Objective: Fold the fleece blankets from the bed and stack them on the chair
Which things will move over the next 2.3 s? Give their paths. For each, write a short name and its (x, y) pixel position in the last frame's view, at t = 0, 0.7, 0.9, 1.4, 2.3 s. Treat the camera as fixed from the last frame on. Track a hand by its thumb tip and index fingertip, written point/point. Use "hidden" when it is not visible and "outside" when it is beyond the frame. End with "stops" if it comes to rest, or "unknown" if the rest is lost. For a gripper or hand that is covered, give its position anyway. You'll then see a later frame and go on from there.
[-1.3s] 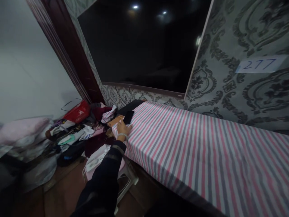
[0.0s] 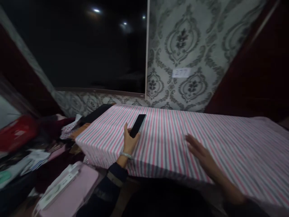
black smartphone: (138, 125) (175, 126) (176, 126) (166, 122) (156, 122)
left hand: (138, 132)/(125, 123) (178, 131)/(163, 121) (169, 122)/(175, 126) (160, 117)/(170, 120) (150, 118)/(161, 120)

